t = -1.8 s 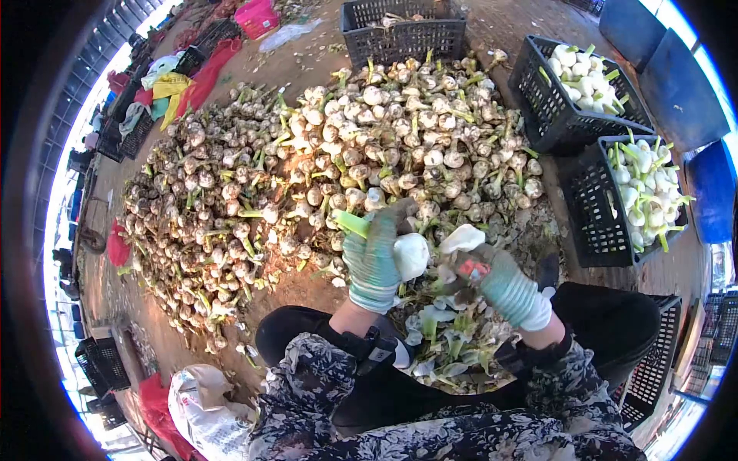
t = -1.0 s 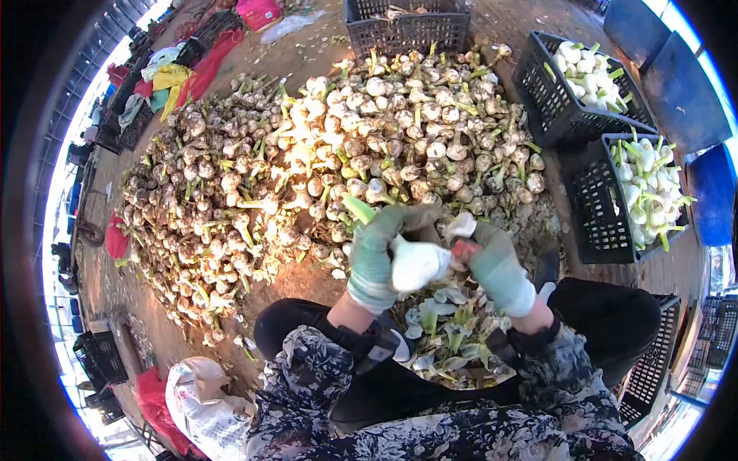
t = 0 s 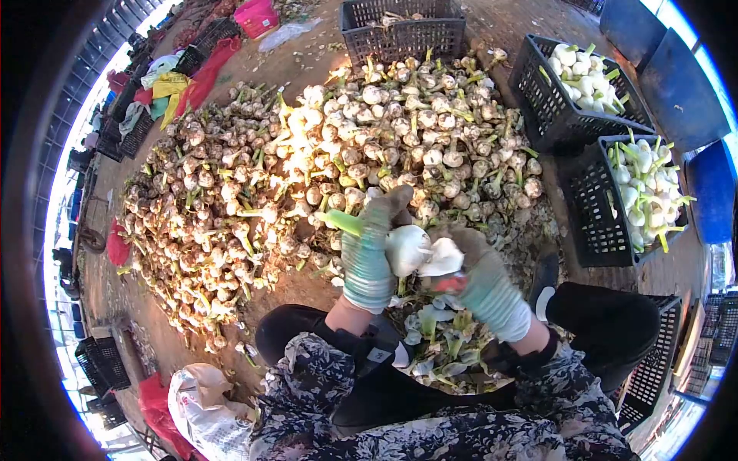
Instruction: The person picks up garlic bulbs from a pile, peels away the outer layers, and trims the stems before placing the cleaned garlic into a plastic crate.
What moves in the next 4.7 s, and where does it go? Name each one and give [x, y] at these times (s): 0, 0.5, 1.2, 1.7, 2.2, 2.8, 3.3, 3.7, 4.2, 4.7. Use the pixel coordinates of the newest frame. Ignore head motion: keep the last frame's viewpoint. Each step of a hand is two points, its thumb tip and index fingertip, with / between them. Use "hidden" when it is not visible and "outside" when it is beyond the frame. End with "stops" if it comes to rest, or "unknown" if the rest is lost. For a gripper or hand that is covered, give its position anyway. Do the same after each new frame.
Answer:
small red-handled knife: [447, 284] [468, 281] [454, 272] [465, 258] [472, 249] [473, 177] [432, 229] [438, 244] [463, 232] [486, 243]
garlic bulb with green stem: [407, 249] [385, 250] [406, 257] [402, 228] [462, 239] hidden hidden hidden hidden hidden
garlic bulb with green stem: hidden hidden hidden hidden hidden hidden [426, 204] [415, 230] [424, 231] [437, 230]
left hand: [383, 200]/[404, 198] [360, 198]/[392, 193] [399, 217]/[415, 216] [385, 191]/[399, 190] [421, 183]/[429, 181] [379, 176]/[388, 175] [386, 196]/[386, 193] [411, 216]/[418, 210] [437, 255]/[420, 207] [440, 253]/[427, 204]
right hand: [444, 263]/[446, 235] [461, 276]/[461, 260] [441, 259]/[428, 220] [457, 300]/[452, 275] [470, 240]/[458, 223] [470, 177]/[476, 165] [424, 213]/[429, 178] [436, 238]/[439, 181] [443, 220]/[445, 208] [454, 232]/[452, 218]

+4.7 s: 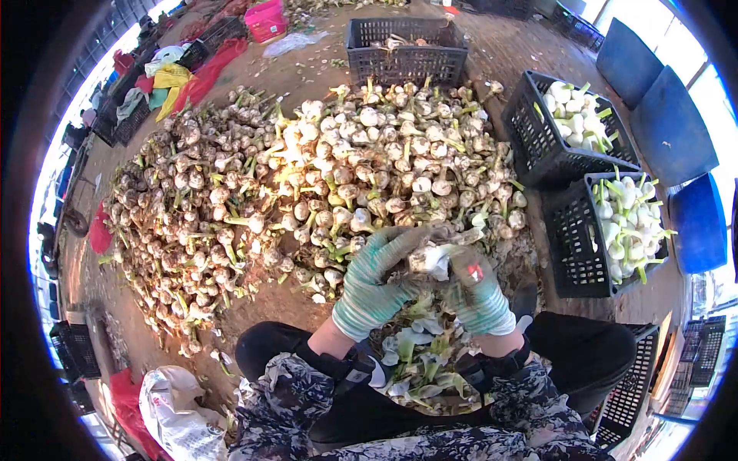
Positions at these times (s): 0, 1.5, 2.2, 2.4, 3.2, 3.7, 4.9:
small red-handled knife: [473, 272] [466, 304] [481, 284] [487, 291] [441, 297] [446, 326] [445, 279]
garlic bulb with green stem: [428, 258] [426, 281] [434, 286] [433, 280] [425, 276] [389, 281] hidden
left hand: [429, 280]/[421, 233] [431, 304]/[431, 249] [422, 302]/[428, 256] [422, 291]/[433, 251] [420, 263]/[418, 236] [377, 234]/[394, 229] [385, 250]/[396, 251]
right hand: [444, 261]/[442, 247] [456, 306]/[460, 299] [458, 292]/[452, 268] [459, 285]/[451, 279] [425, 289]/[439, 255] [443, 330]/[455, 290] [442, 245]/[426, 238]

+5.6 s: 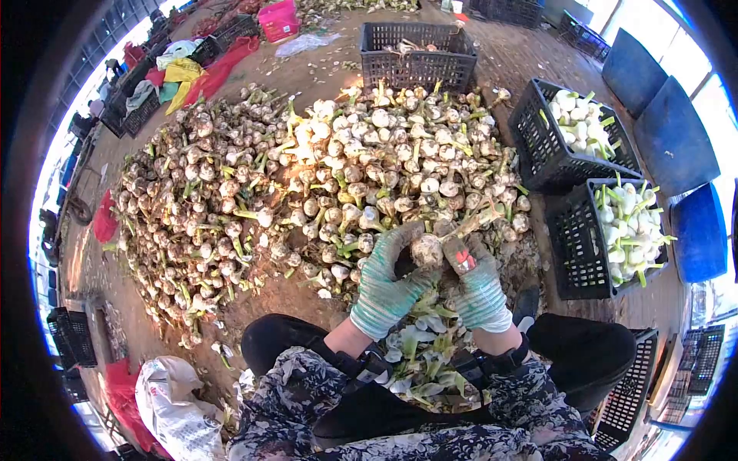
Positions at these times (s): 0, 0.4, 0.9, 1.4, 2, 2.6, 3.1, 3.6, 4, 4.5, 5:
small red-handled knife: [462, 259] [468, 268] [467, 267] [478, 269] [466, 338] [492, 284] [451, 304] [445, 329] [460, 294] [471, 278] [480, 263]
garlic bulb with green stem: [427, 250] [427, 250] [435, 253] [444, 257] [442, 275] [449, 280] [430, 274] [397, 281] [447, 283] hidden hidden
left hand: [437, 272]/[416, 227] [438, 269]/[421, 226] [424, 238]/[434, 235] [438, 256]/[428, 237] [448, 300]/[448, 249] [441, 296]/[443, 246] [434, 260]/[433, 238] [388, 237]/[400, 220] [413, 234]/[421, 226] [355, 228]/[361, 223] [402, 240]/[418, 249]
right hand: [451, 250]/[454, 232] [460, 259]/[459, 241] [466, 262]/[466, 247] [475, 257]/[472, 246] [460, 329]/[464, 319] [466, 286]/[464, 264] [452, 283]/[460, 269] [455, 310]/[451, 291] [446, 295]/[449, 267] [384, 289]/[374, 281] [468, 253]/[449, 247]

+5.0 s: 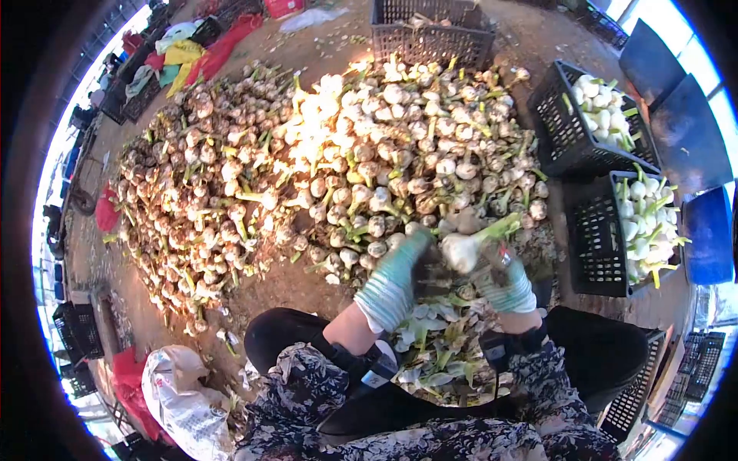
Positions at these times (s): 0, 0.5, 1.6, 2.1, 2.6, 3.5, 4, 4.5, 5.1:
small red-handled knife: [503, 258] [492, 268] [464, 281] [530, 279] [489, 326] [496, 291] [516, 268] [488, 291] [468, 279]
garlic bulb with thick green stem: [460, 251] [458, 256] [440, 251] [477, 269] [464, 274] [457, 273] [437, 262] [424, 280] [411, 271]
left hand: [420, 232]/[437, 241] [473, 288]/[450, 231] [427, 229]/[438, 227] [469, 276]/[475, 240] [471, 311]/[470, 249] [474, 293]/[465, 246] [433, 254]/[439, 231] [419, 234]/[431, 237] [393, 221]/[396, 217]
right hand: [490, 247]/[470, 238] [479, 253]/[479, 233] [454, 273]/[460, 262] [508, 273]/[510, 251] [487, 292]/[485, 284] [489, 277]/[489, 257] [519, 254]/[519, 234] [465, 294]/[470, 264] [452, 277]/[450, 250]

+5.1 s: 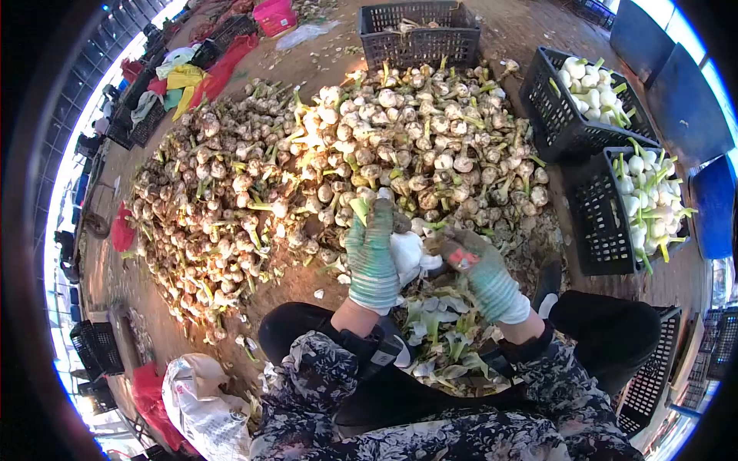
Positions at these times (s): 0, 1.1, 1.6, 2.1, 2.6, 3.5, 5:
small red-handled knife: [461, 258] [460, 294] [454, 307] [409, 271] [464, 237] [473, 241] [505, 264]
garlic bulb with thick green stem: [405, 254] [395, 246] [404, 235] hidden hidden hidden hidden
garlic bulb with short stem: hidden hidden hidden hidden [419, 247] [433, 232] [447, 245]
left hand: [384, 208]/[387, 205] [368, 206]/[392, 218] [384, 205]/[403, 213] [346, 203]/[356, 199] [408, 229]/[415, 222] [459, 261]/[420, 203] [457, 266]/[450, 217]
right hand: [444, 257]/[442, 233] [458, 289]/[459, 277] [442, 294]/[442, 264] [415, 269]/[415, 250] [446, 232]/[448, 197] [460, 234]/[466, 207] [499, 251]/[491, 238]

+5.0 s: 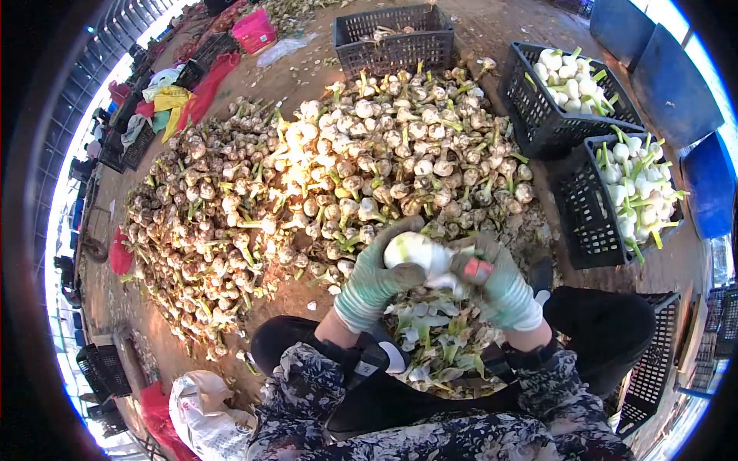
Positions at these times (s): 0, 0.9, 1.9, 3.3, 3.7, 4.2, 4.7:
small red-handled knife: [474, 270] [480, 269] [466, 270] [573, 233] [487, 260] [424, 276] [450, 311]
garlic bulb with short stem: [413, 255] [419, 276] [429, 247] [556, 201] hidden hidden hidden
garlic bulb with long stem: hidden hidden hidden hidden hidden [425, 263] [429, 283]
left hand: [418, 276]/[418, 226] [422, 308]/[427, 236] [424, 268]/[403, 209] [387, 204]/[411, 200] [365, 213]/[377, 210] [363, 227]/[371, 222] [420, 256]/[429, 243]
right hand: [466, 258]/[458, 244] [449, 270]/[439, 239] [449, 266]/[455, 241] [547, 224]/[538, 196] [423, 276]/[422, 249] [421, 275]/[432, 251] [434, 291]/[455, 230]

